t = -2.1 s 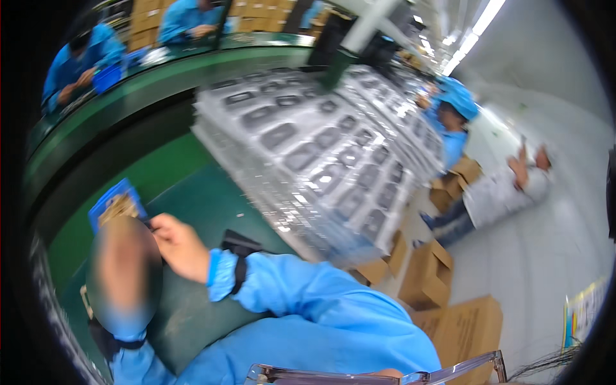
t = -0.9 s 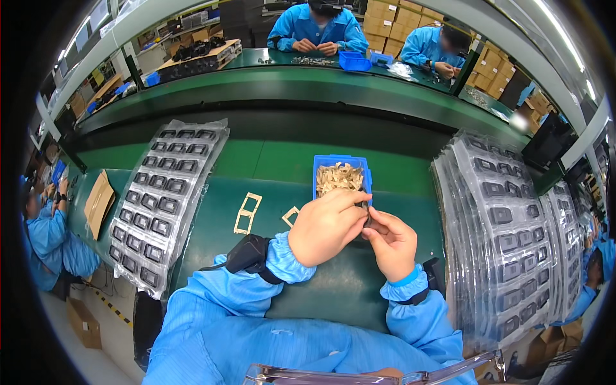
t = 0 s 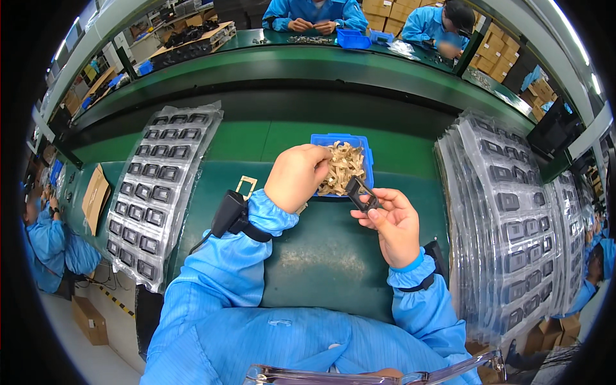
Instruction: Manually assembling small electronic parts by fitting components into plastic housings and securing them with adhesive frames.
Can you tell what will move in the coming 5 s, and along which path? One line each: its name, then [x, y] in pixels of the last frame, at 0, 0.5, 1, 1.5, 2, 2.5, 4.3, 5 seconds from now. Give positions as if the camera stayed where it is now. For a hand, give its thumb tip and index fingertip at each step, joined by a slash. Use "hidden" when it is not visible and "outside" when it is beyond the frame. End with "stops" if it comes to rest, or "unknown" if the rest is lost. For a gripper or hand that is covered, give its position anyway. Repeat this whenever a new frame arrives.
black plastic housing: [362, 195] [365, 195] [376, 190] [378, 191] [376, 192] [375, 193] [380, 190] [373, 192]
left hand: [325, 163]/[327, 157] [350, 185]/[350, 177] [369, 212]/[370, 205] [369, 215]/[374, 208] [369, 216]/[371, 208] [369, 214]/[369, 208] [373, 213]/[372, 206] [366, 206]/[363, 202]
right hand: [370, 211]/[371, 190] [370, 210]/[374, 188] [374, 220]/[378, 204] [377, 221]/[381, 211] [377, 225]/[383, 213] [379, 226]/[384, 214] [381, 225]/[389, 212] [376, 224]/[385, 210]

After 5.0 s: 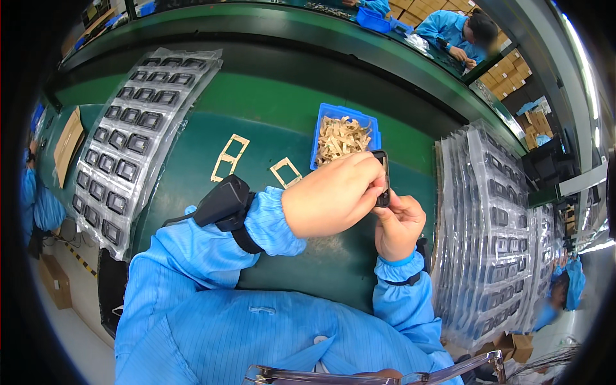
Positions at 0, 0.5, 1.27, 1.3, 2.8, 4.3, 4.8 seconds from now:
black plastic housing: [381, 178] [391, 172] [370, 202] [369, 201] [510, 210] hidden hidden
left hand: [374, 192]/[373, 188] [344, 126]/[343, 121] [362, 198]/[368, 186] [361, 198]/[367, 185] [359, 259]/[366, 255] [230, 153]/[219, 139] [237, 152]/[230, 137]
right hand: [375, 211]/[387, 199] [406, 188]/[407, 168] [374, 200]/[380, 191] [374, 200]/[379, 191] [516, 213]/[521, 211] [311, 233]/[316, 224] [333, 207]/[335, 207]

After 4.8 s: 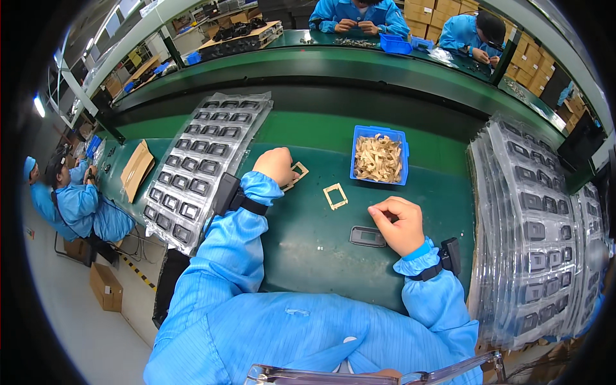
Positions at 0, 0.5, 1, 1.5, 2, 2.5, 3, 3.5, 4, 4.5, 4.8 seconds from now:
adhesive frame with tan backing: [298, 171] [320, 176] [352, 184] [392, 199] [400, 188] [403, 187] [395, 188] [402, 191] [370, 224] [408, 211] [407, 215]
adhesive frame with tan backing: [288, 184] [304, 189] [294, 190] [281, 192] stops
left hand: [293, 175]/[286, 163] [298, 179]/[298, 170] [341, 182]/[342, 180] [378, 204]/[385, 194] [373, 158]/[373, 154] [377, 202]/[383, 194] [384, 197]/[381, 193] [379, 175]/[385, 163] [358, 222]/[364, 219] [371, 232]/[391, 231] [359, 231]/[355, 225]
right hand: [372, 210]/[374, 210] [371, 211]/[372, 211] [373, 205]/[373, 199] [389, 201]/[382, 203] [403, 191]/[395, 193] [407, 186]/[399, 191] [391, 200]/[394, 188] [403, 195]/[406, 188] [382, 241]/[379, 225] [409, 229]/[416, 212] [411, 228]/[419, 214]

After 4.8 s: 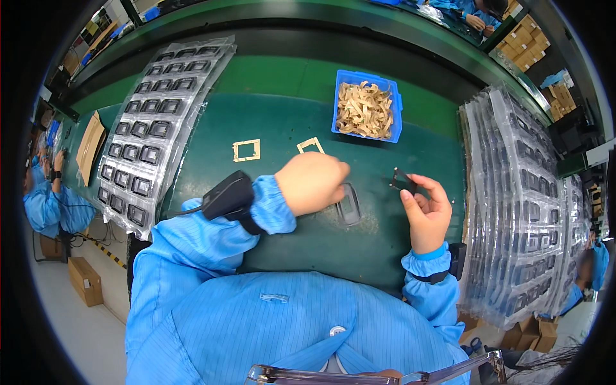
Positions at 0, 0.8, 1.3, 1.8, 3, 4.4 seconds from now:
black plastic housing: [347, 204] [343, 214] [344, 213] [345, 211] [351, 203] [395, 138]
adhesive frame with tan backing: [403, 181] [343, 212] [343, 209] [345, 209] hidden [399, 136]
left hand: [340, 195]/[336, 187] [328, 230]/[336, 200] [325, 229]/[335, 207] [324, 227]/[332, 216] [344, 205]/[352, 193] [390, 126]/[389, 122]
right hand: [401, 193]/[411, 177] [349, 222]/[353, 204] [351, 222]/[353, 200] [351, 223]/[353, 198] [356, 211]/[363, 206] [389, 165]/[401, 148]

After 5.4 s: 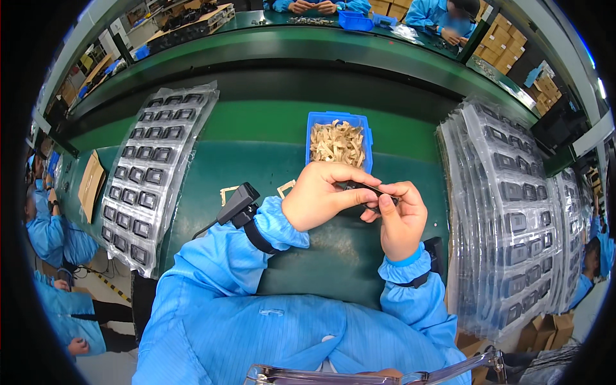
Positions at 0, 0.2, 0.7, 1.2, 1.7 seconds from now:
black plastic housing: [371, 192] [371, 194] [373, 204] [371, 190] [363, 188]
left hand: [368, 194]/[377, 181] [364, 198]/[373, 185] [366, 198]/[369, 189] [363, 179]/[355, 177] [358, 178]/[357, 173]
right hand: [380, 196]/[380, 188] [378, 199]/[379, 190] [384, 194]/[378, 192] [370, 190]/[370, 177] [382, 187]/[375, 176]

